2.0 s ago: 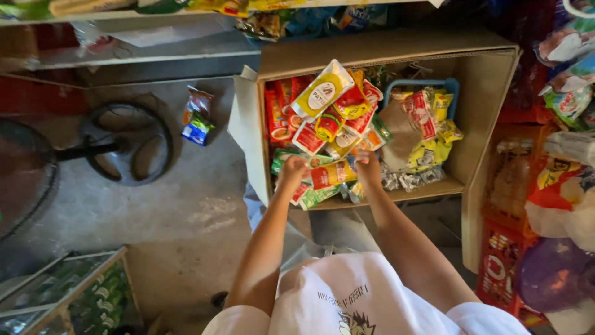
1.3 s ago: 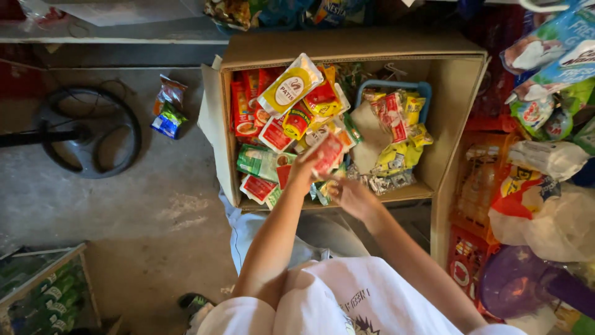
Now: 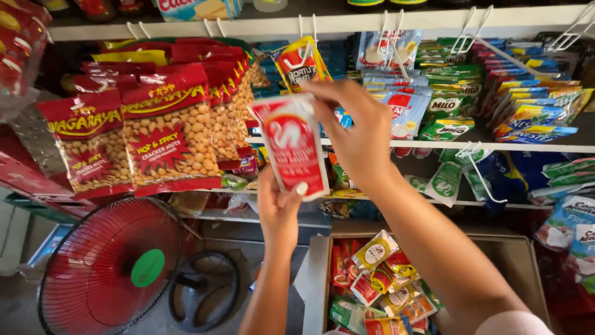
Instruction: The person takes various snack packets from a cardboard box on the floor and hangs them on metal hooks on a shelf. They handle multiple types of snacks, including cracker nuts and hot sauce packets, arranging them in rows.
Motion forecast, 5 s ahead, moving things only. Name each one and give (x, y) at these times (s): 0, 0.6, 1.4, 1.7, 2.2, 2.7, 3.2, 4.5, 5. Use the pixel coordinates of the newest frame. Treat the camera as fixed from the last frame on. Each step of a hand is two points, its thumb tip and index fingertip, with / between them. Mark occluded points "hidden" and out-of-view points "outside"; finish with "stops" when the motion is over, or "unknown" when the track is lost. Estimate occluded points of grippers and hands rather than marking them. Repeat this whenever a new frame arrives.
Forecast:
red and white Silver Swan soy sauce pouch: (292, 147) (277, 122) (302, 80) (311, 36) stops
small red and yellow Datu Puti budget pack pouch: (382, 278) (382, 278) (382, 278) (382, 278) (382, 278) (370, 279) (389, 290) (311, 188) (294, 116)
left hand: (303, 188)/(286, 164) (298, 159)/(281, 138) (311, 124)/(306, 122) (325, 208)/(324, 205) (366, 303)/(364, 300) (363, 289)/(363, 294) (376, 296)/(374, 293) (329, 221)/(321, 209) (310, 149)/(305, 138)
right hand: (317, 102)/(309, 88) (297, 69)/(295, 57) (324, 71)/(311, 38) (360, 177)/(361, 148) (425, 323)/(430, 312) outside (413, 321)/(406, 320) (343, 158)/(339, 142) (307, 52)/(301, 34)

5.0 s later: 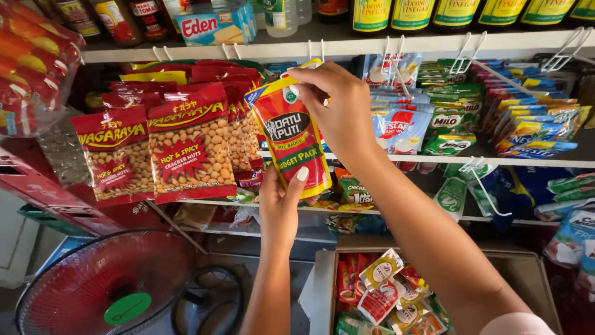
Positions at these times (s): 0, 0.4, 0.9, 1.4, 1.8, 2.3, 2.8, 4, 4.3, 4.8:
small red and yellow Datu Puti budget pack pouch: (291, 140) (287, 139) (293, 133) (307, 113) (318, 99) (323, 97) stops
large red and yellow Datu Puti pouch: (412, 278) (412, 278) (412, 278) (412, 278) (412, 278) (412, 278) (412, 278) (376, 290) (373, 231) (383, 165)
left hand: (303, 172)/(299, 162) (305, 172)/(303, 163) (312, 173)/(307, 163) (311, 144)/(302, 142) (320, 138)/(313, 138) (350, 277)/(345, 276) (390, 310)/(391, 307) (376, 322)/(369, 304) (379, 262)/(371, 244) (392, 208)/(378, 180)
right hand: (299, 86)/(293, 72) (300, 99)/(294, 81) (315, 94)/(304, 80) (319, 90)/(317, 75) (328, 89)/(322, 65) (424, 264)/(427, 245) (418, 305)/(417, 292) (393, 274)/(393, 272) (392, 204)/(391, 202) (417, 115)/(417, 98)

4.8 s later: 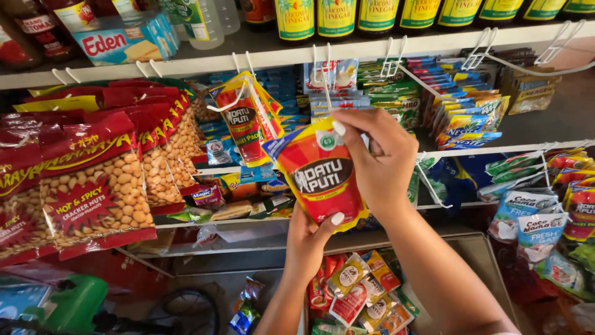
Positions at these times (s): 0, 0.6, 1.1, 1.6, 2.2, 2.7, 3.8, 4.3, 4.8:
large red and yellow Datu Puti pouch: (322, 177) (320, 168) (320, 168) (326, 157) (316, 103) hidden hidden (294, 97) (294, 97)
yellow and white Patis pouch: (349, 275) (349, 275) (349, 275) (349, 275) (349, 275) (349, 275) (340, 293) (301, 233) (230, 159)
left hand: (338, 216)/(324, 189) (341, 209)/(329, 183) (342, 209)/(329, 182) (341, 195)/(332, 172) (328, 136)/(324, 125) (327, 247)/(327, 244) (332, 308)/(321, 295) (300, 257)/(293, 248) (247, 197)/(234, 183)
right hand: (343, 127)/(339, 112) (336, 120)/(329, 104) (342, 116)/(338, 102) (339, 111)/(333, 97) (332, 77)/(329, 64) (385, 236)/(385, 220) (363, 280)/(371, 275) (318, 214)/(317, 211) (231, 116)/(216, 97)

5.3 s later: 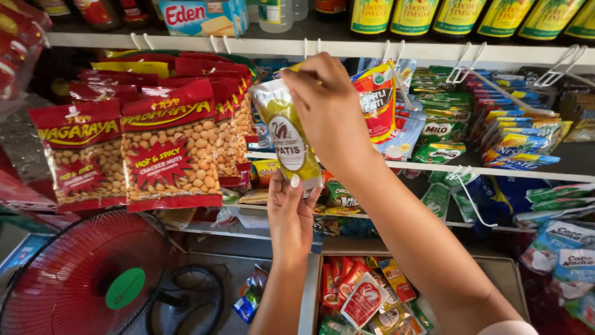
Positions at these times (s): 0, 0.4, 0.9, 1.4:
yellow and white Patis pouch: (286, 136) (294, 135) (306, 102) (320, 155)
left hand: (297, 182)/(288, 168) (300, 176)/(291, 165) (311, 136)/(306, 139) (330, 256)/(328, 256)
right hand: (293, 89)/(286, 72) (300, 93)/(298, 79) (318, 69)/(334, 62) (383, 243)/(385, 227)

